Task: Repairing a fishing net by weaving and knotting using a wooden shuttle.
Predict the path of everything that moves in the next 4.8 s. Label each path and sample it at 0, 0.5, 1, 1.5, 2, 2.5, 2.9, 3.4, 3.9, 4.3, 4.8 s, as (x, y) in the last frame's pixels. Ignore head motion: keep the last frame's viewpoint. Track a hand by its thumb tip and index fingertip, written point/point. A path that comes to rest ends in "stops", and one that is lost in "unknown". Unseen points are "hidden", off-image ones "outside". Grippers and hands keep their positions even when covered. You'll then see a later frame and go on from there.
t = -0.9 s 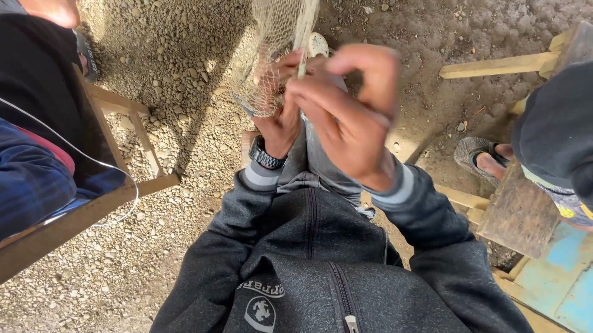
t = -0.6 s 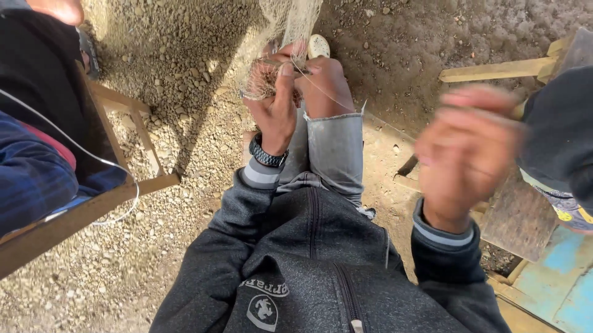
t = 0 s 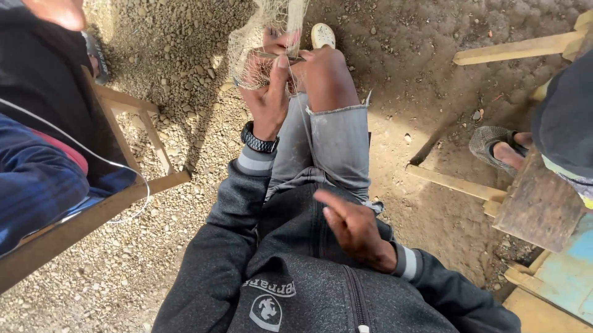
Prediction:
pale mesh fishing net: (267, 44) (295, 61) (278, 43) (275, 45) (265, 45) (264, 51) (269, 52) (266, 56) stops
thin wooden netting shuttle: (343, 198) (303, 226) (254, 244) (228, 240) (260, 153) (302, 38) (299, 48) stops
left hand: (285, 70)/(282, 46) (295, 101)/(317, 92) (295, 70)/(295, 55) (266, 103)/(308, 70) (278, 71)/(248, 40) (268, 71)/(271, 50) (288, 81)/(280, 63) (276, 70)/(241, 49) (272, 74)/(230, 48) (272, 72)/(226, 47) (271, 71)/(240, 45)
right hand: (328, 211)/(325, 186) (304, 218)/(290, 208) (256, 231)/(231, 218) (230, 226)/(203, 214) (319, 41)/(353, 47) (299, 39)/(322, 33) (298, 42)/(317, 43) (296, 46)/(313, 49) stops

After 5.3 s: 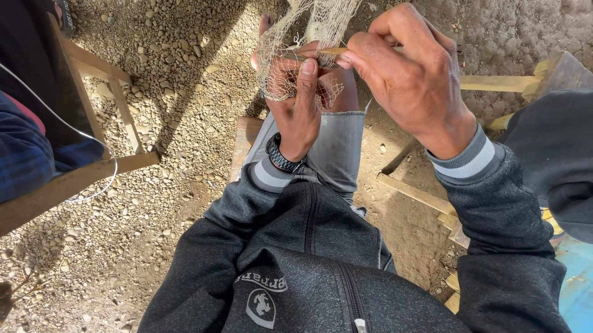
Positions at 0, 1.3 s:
pale mesh fishing net: (302, 46) (276, 39)
thin wooden netting shuttle: (345, 51) (305, 39)
left hand: (307, 64)/(261, 28) (295, 78)/(298, 43)
right hand: (339, 44)/(361, 52) (311, 39)/(310, 29)

